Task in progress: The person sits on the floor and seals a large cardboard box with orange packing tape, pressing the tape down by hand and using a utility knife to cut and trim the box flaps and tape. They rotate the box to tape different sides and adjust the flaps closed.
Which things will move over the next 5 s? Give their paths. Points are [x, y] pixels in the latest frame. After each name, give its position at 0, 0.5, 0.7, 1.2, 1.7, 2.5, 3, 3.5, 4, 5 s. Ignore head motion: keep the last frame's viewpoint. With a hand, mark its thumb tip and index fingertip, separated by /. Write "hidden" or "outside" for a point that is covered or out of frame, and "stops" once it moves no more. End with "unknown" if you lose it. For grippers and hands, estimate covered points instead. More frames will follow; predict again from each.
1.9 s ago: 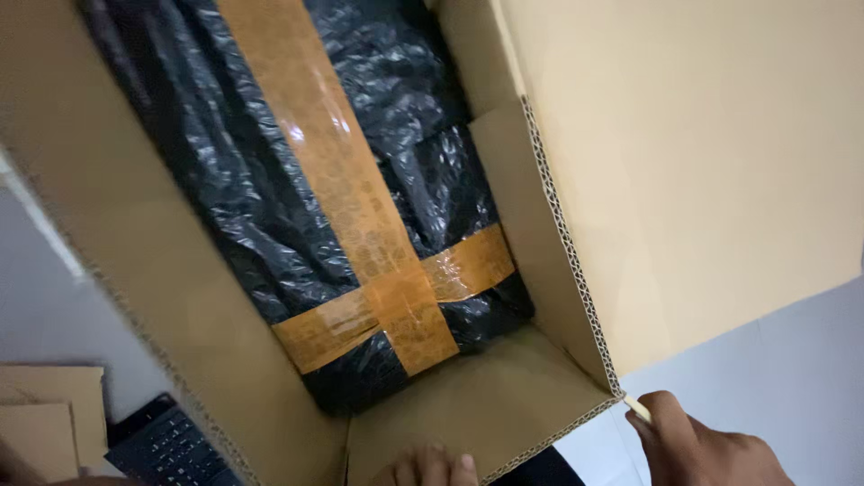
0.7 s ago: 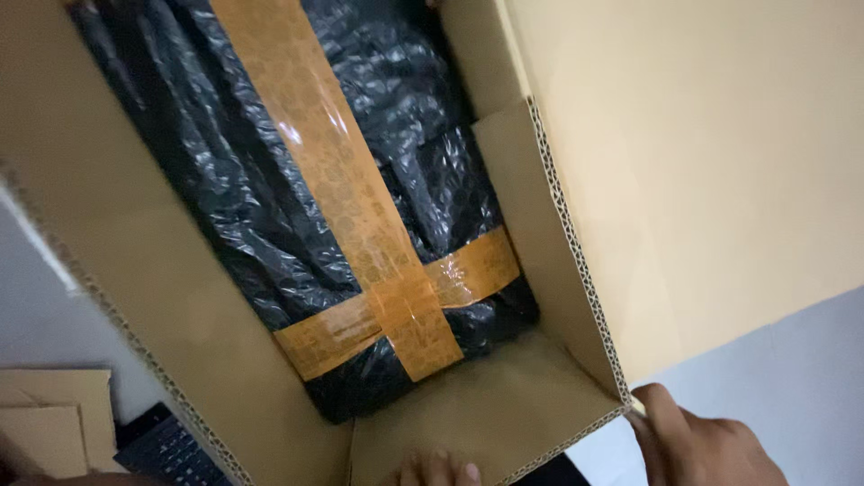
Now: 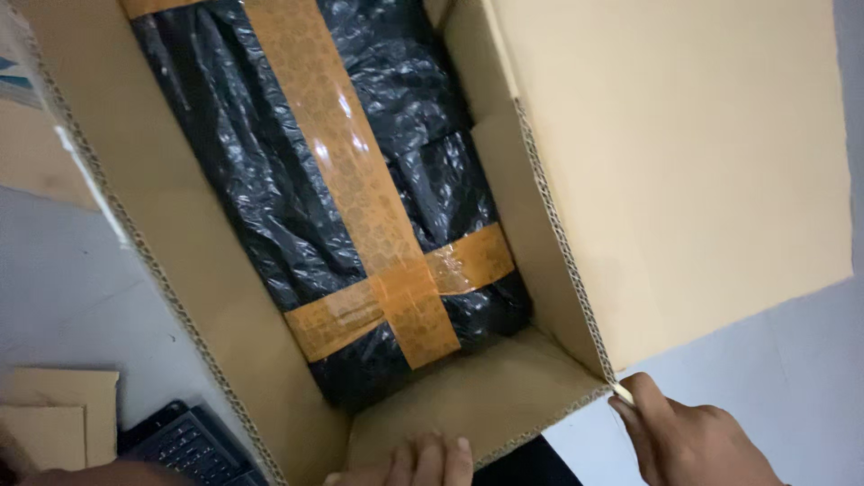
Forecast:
large open cardboard box with black parcel: [365, 196] [374, 196] [368, 209] [373, 250] [621, 358] [464, 221] [393, 173] [387, 168] [402, 174] [426, 193]
utility knife: [625, 396] [594, 350] [627, 364] [489, 227] [577, 197] [535, 202] [571, 215] [580, 241] [566, 227] [582, 229]
left hand: [458, 444]/[446, 433] [401, 470]/[432, 404] [405, 441]/[434, 394] [222, 350]/[223, 313] [503, 319]/[483, 314] [612, 129]/[551, 139] [644, 121]/[601, 112] [652, 118]/[607, 113] [652, 121]/[601, 117] [648, 128]/[608, 127]
right hand: [623, 407]/[639, 394] [595, 385]/[611, 363] [631, 390]/[634, 383] [476, 220]/[470, 210] [580, 199]/[544, 195] [540, 179]/[517, 188] [578, 168]/[559, 181] [599, 192]/[713, 152] [581, 178]/[564, 181] [587, 187]/[568, 209]

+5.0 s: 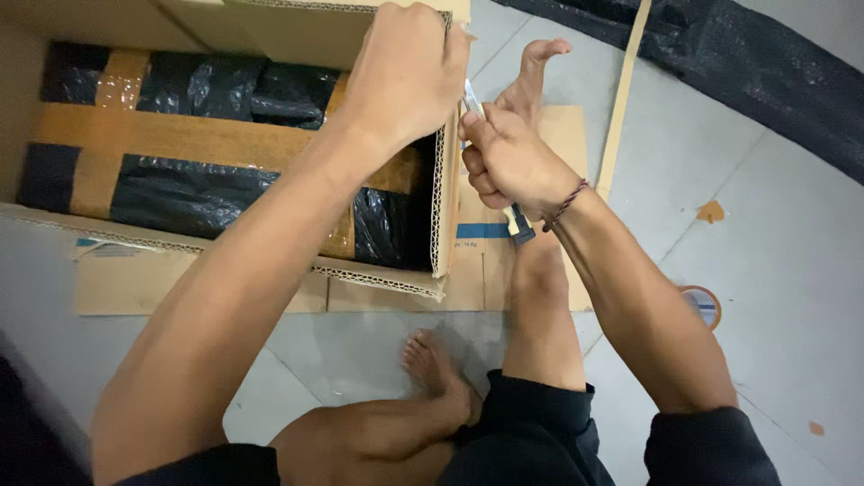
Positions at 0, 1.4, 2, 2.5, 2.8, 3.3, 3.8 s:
large open cardboard box with black parcel: [229, 142] [259, 158] [262, 159] [267, 155] [255, 154] [246, 148] [218, 139]
utility knife: [493, 155] [462, 278] [458, 344] [497, 250] [436, 174] [447, 169] [472, 261]
left hand: [462, 29]/[444, 51] [430, 41]/[420, 63] [416, 40]/[397, 69] [421, 49]/[395, 72] [408, 55]/[380, 84] [413, 51]/[388, 82] [427, 31]/[406, 57]
right hand: [469, 114]/[467, 142] [435, 245]/[439, 259] [429, 315]/[437, 331] [477, 240]/[465, 245] [426, 143]/[417, 157] [435, 142]/[420, 154] [432, 237]/[438, 254]

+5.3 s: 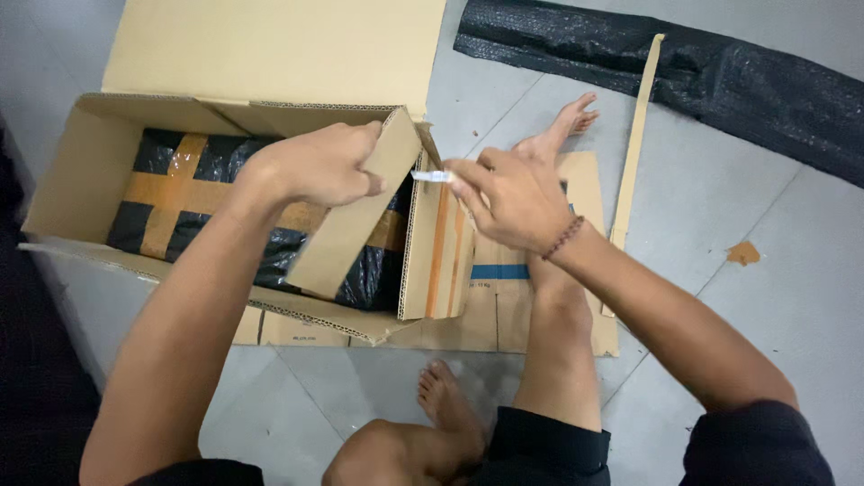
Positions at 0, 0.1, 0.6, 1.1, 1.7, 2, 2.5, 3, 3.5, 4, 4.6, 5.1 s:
large open cardboard box with black parcel: [250, 209] [249, 208] [243, 203] [242, 198] [240, 203] [235, 200] [235, 200] [235, 200] [269, 194] [258, 208] [237, 224] [239, 220]
utility knife: [466, 180] [484, 165] [495, 131] [497, 133] [510, 122] [531, 157] [519, 173] [516, 235] [489, 105] [451, 188] [462, 260] [457, 180]
small rectangular cardboard piece: [358, 209] [361, 210] [369, 209] [370, 208] [353, 191] [365, 203] [369, 292] [344, 386] [375, 380] stops
left hand: [377, 182]/[368, 148] [381, 182]/[368, 151] [393, 180]/[375, 153] [390, 183]/[399, 148] [380, 179]/[381, 134] [394, 171]/[381, 157] [387, 233]/[407, 211] [337, 364]/[341, 351] [215, 294]/[202, 280] [193, 262]/[215, 222] [301, 178]/[283, 130] [326, 209]/[336, 187]
right hand: [457, 184]/[452, 167] [461, 173]/[459, 159] [449, 149]/[453, 136] [464, 142]/[460, 134] [480, 137]/[465, 122] [531, 151]/[521, 134] [501, 179]/[492, 163] [501, 236]/[492, 235] [466, 116]/[483, 91] [421, 201]/[494, 129] [470, 285]/[449, 251] [390, 204]/[422, 168]

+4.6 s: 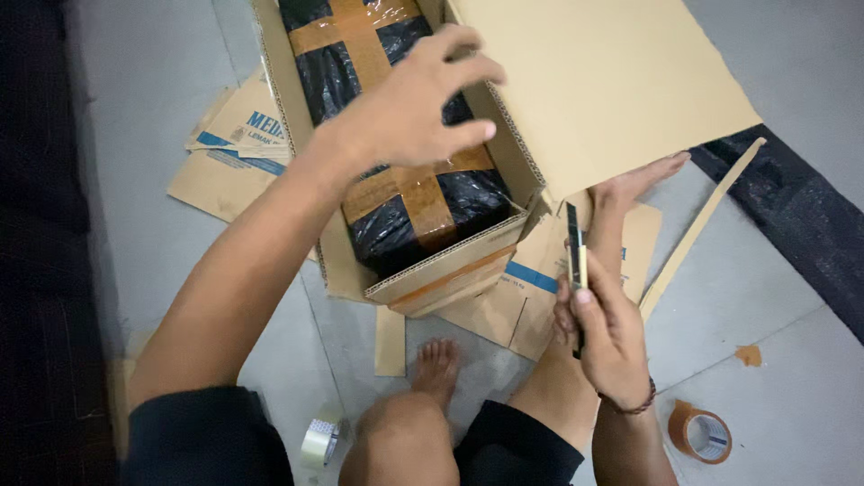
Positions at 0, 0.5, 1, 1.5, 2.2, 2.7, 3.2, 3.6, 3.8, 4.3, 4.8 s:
large open cardboard box with black parcel: [405, 142] [408, 139] [401, 135] [408, 138] [421, 127] [414, 120] [417, 116] [417, 122] [415, 119] [427, 119] [440, 125]
utility knife: [578, 270] [608, 199] [579, 253] [508, 202] [494, 131] [498, 119] [496, 115] [500, 120] [499, 127] [515, 164] [537, 191]
left hand: [488, 130]/[502, 80] [481, 167]/[504, 153] [469, 150]/[495, 143] [485, 73]/[494, 70] [521, 79]/[523, 73] [531, 73]/[532, 65] [528, 66]/[529, 63] [513, 60]/[517, 61] [512, 60]/[515, 61] [514, 59]/[517, 61] [529, 59]/[527, 61]
right hand: [578, 295]/[567, 256] [534, 190]/[580, 173] [567, 262]/[545, 240] [513, 244]/[494, 185] [479, 168]/[485, 111] [490, 152]/[485, 100] [490, 149]/[486, 92] [489, 146]/[498, 107] [488, 154]/[499, 110] [509, 190]/[514, 132] [532, 227]/[533, 163]

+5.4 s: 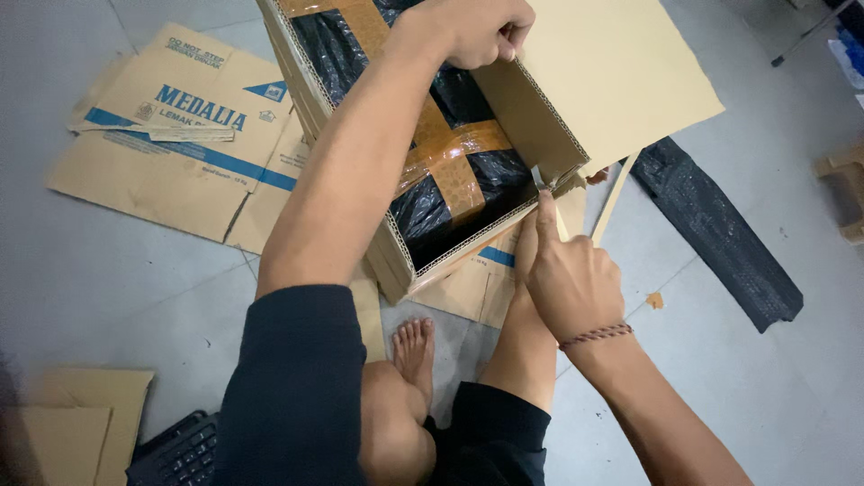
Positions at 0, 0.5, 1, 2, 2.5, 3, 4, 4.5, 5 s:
large open cardboard box with black parcel: [425, 108] [415, 107] [385, 92] [374, 96] [382, 123] [421, 120] [456, 134] [431, 187] [433, 161]
utility knife: [558, 216] [638, 286] [549, 229] [522, 188] [511, 171] [534, 187] [566, 19] [517, 61] [505, 63]
right hand: [543, 248]/[549, 190] [611, 304]/[621, 251] [518, 224]/[539, 214] [552, 127]/[559, 125] [507, 159]/[512, 152] [544, 173]/[524, 155] [544, 42]/[539, 39] [504, 94]/[491, 68] [489, 90]/[480, 49]

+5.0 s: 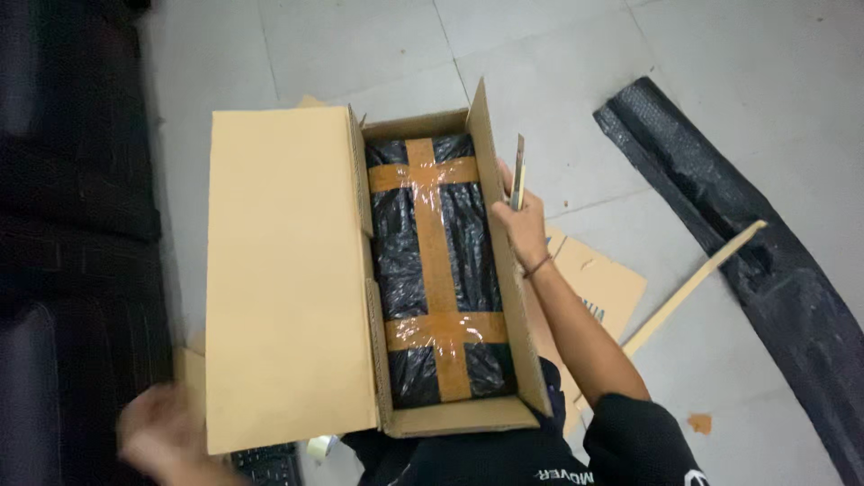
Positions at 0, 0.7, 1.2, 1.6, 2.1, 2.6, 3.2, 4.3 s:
large open cardboard box with black parcel: [432, 263] [419, 271] [416, 278] [411, 284] [407, 284] [407, 283] [400, 290] [388, 301]
utility knife: [518, 182] [490, 202] [473, 167] [456, 151] [447, 146] [448, 147] [450, 148] [465, 198]
left hand: [186, 374]/[180, 371] [490, 81]/[468, 68] [465, 88]/[453, 90] [456, 91]/[448, 97] [448, 95]/[442, 99] [447, 96]/[441, 102] [444, 96]/[408, 106] [449, 138]/[444, 146]
right hand: [495, 208]/[498, 167] [471, 200]/[476, 175] [468, 153]/[455, 138] [453, 138]/[445, 121] [446, 137]/[437, 123] [446, 137]/[439, 121] [442, 139]/[447, 123] [467, 199]/[455, 194]

